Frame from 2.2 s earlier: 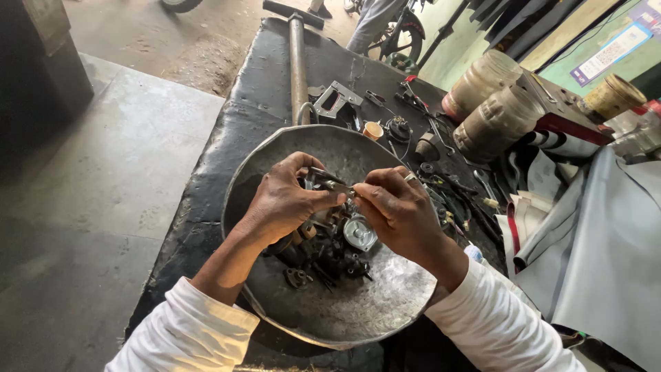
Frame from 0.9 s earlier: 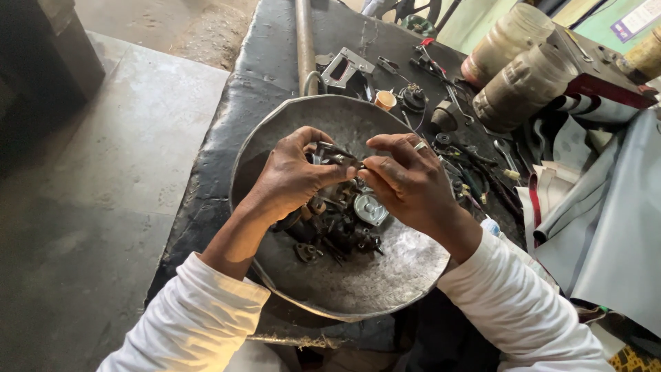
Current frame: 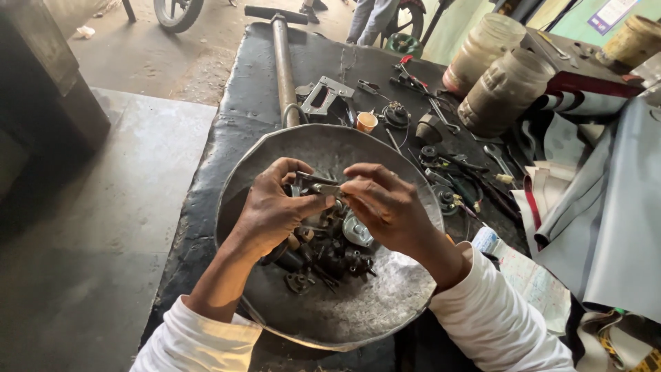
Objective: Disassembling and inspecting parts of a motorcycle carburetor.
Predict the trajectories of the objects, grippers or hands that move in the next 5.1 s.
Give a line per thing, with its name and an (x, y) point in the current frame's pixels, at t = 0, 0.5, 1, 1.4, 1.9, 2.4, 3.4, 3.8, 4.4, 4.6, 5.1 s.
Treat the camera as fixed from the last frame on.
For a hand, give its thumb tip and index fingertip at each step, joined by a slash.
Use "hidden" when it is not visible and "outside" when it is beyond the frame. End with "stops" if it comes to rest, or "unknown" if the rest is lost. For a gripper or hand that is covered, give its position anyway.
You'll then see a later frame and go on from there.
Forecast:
right hand: (345, 201)/(345, 187) (347, 203)/(348, 191) (348, 205)/(352, 188) (347, 204)/(355, 196) (347, 206)/(355, 196) (347, 207)/(356, 196) (347, 204)/(355, 197) stops

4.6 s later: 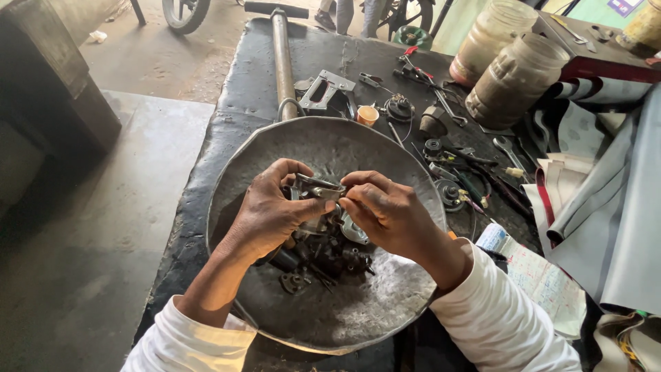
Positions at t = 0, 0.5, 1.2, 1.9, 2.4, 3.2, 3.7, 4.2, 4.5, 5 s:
metal carburetor body: (314, 196) (315, 198) (320, 197) (319, 201) (320, 200) (318, 201) (321, 200) (323, 200) (321, 200) (325, 207)
left hand: (332, 202)/(313, 178) (333, 203)/(315, 180) (337, 213)/(317, 177) (342, 221)/(319, 187) (341, 221)/(320, 188) (342, 222)/(324, 192) (344, 223)/(325, 191) (347, 220)/(325, 193) (345, 217)/(324, 194) (332, 203)/(318, 183)
right hand: (343, 206)/(350, 196) (343, 205)/(348, 195) (334, 209)/(343, 201) (331, 217)/(342, 200) (336, 217)/(345, 206) (335, 217)/(336, 203) (337, 218)/(342, 205) (341, 213)/(345, 206) (341, 204)/(344, 198) (361, 193)/(351, 184)

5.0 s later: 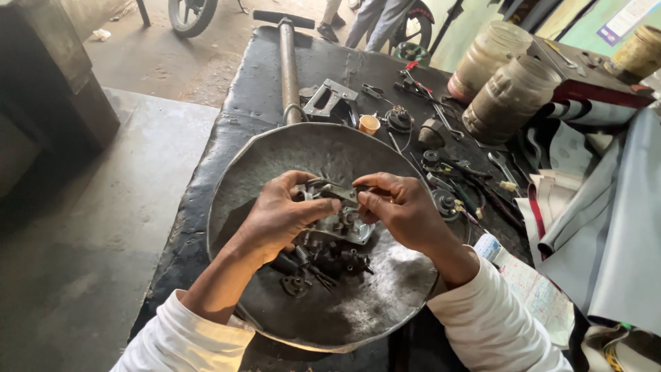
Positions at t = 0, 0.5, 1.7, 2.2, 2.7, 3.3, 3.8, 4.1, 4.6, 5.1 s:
metal carburetor body: (328, 209) (330, 211) (352, 207) (289, 178) (263, 186) (262, 177) (268, 191) stops
long orange-handled screwdriver: (421, 178) (421, 178) (421, 178) (421, 178) (425, 188) (547, 198) (437, 289) (439, 295) (435, 296) (436, 301)
left hand: (336, 205)/(322, 185) (320, 172)/(329, 188) (366, 209)/(346, 185) (264, 145)/(292, 146) (235, 151)/(266, 153) (236, 139)/(266, 140) (252, 156)/(269, 157) (253, 159)/(269, 161) (255, 159)/(265, 165) (255, 160)/(265, 168)
right hand: (363, 197)/(353, 189) (369, 186)/(360, 177) (391, 177)/(380, 171) (475, 242)/(473, 241) (439, 213)/(439, 218) (532, 251)/(539, 225) (493, 346)/(495, 308) (490, 351)/(489, 327) (486, 345)/(487, 313) (488, 354)/(487, 323)

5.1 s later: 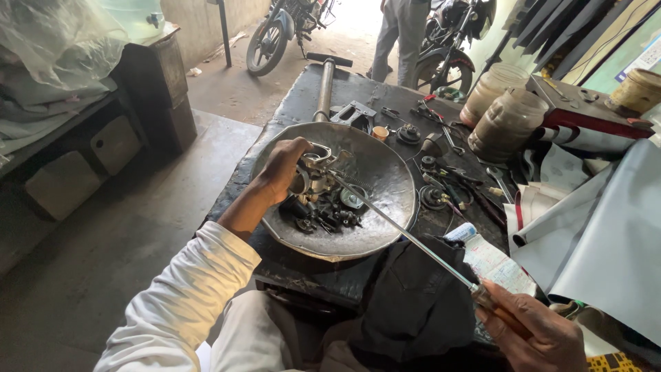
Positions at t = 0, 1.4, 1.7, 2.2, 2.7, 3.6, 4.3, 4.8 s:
metal carburetor body: (313, 172) (312, 180) (314, 183) (311, 185) stops
long orange-handled screwdriver: (434, 255) (425, 267) (426, 260) (430, 256) (434, 258) (434, 259) (436, 255) (446, 265)
left hand: (307, 143)/(314, 152) (306, 155)/(297, 168) (303, 162)/(293, 176) (296, 159)/(306, 161) (301, 162)/(298, 175) (301, 162)/(307, 170) stops
right hand: (482, 319)/(482, 288) (471, 328)/(473, 289) (468, 321)/(469, 281) (471, 311)/(477, 274) (472, 313)/(482, 276) (478, 320)/(483, 281) (480, 315)/(487, 282) (502, 308)/(491, 284)

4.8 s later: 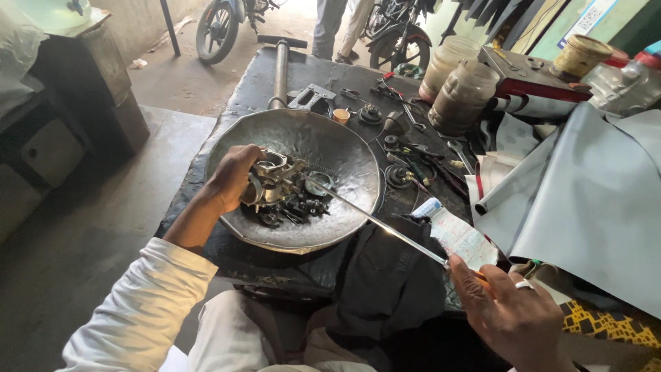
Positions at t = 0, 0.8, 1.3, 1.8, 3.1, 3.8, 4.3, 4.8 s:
metal carburetor body: (272, 179) (273, 183) (275, 187) (272, 186) (252, 136) (248, 141) (239, 142) (248, 150)
long orange-handled screwdriver: (413, 243) (402, 249) (394, 252) (398, 255) (386, 149) stops
left hand: (260, 153)/(268, 160) (262, 159)/(259, 176) (261, 162)/(255, 179) (261, 162)/(252, 178) (232, 112)/(243, 117) (229, 121)/(236, 122) (221, 118)/(233, 118) (231, 120)/(241, 123)
right hand: (469, 278)/(457, 256) (450, 299)/(450, 257) (442, 304)/(440, 270) (441, 303)/(437, 270) (397, 190)/(406, 181) (348, 139)/(338, 120) (416, 248)/(409, 260) (475, 169)/(402, 186)

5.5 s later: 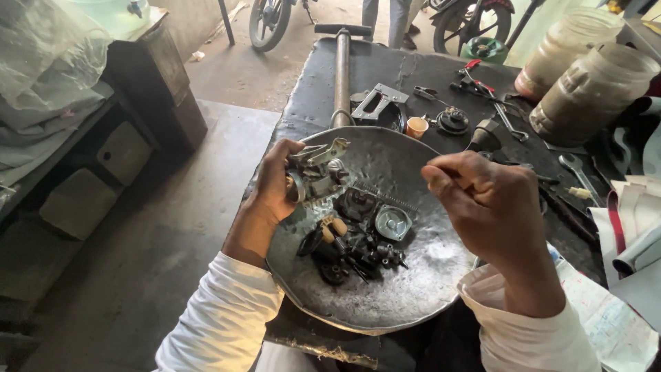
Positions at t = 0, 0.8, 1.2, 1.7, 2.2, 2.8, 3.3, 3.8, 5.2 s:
metal carburetor body: (318, 173) (372, 169) (380, 170) (378, 172) (370, 165) (324, 163) (322, 161) (331, 160) (332, 169)
small dark metal carburetor valve housing: (389, 255) (389, 255) (389, 255) (389, 255) (389, 255) (393, 263) (394, 246) (402, 223) (417, 233)
left hand: (298, 144)/(314, 148) (332, 154)/(343, 146) (344, 164)/(344, 149) (345, 165)/(346, 147) (340, 153)/(367, 169) (300, 145)/(320, 147) (298, 143)/(320, 144) (310, 134)/(331, 144) (322, 143)/(334, 146)
right hand: (432, 171)/(431, 159) (390, 182)/(380, 175) (402, 170)/(393, 164) (424, 152)/(393, 160) (403, 168)/(381, 165) (392, 271)/(394, 253) (404, 255)/(398, 241) (431, 227)/(401, 214) (430, 218)/(409, 222)

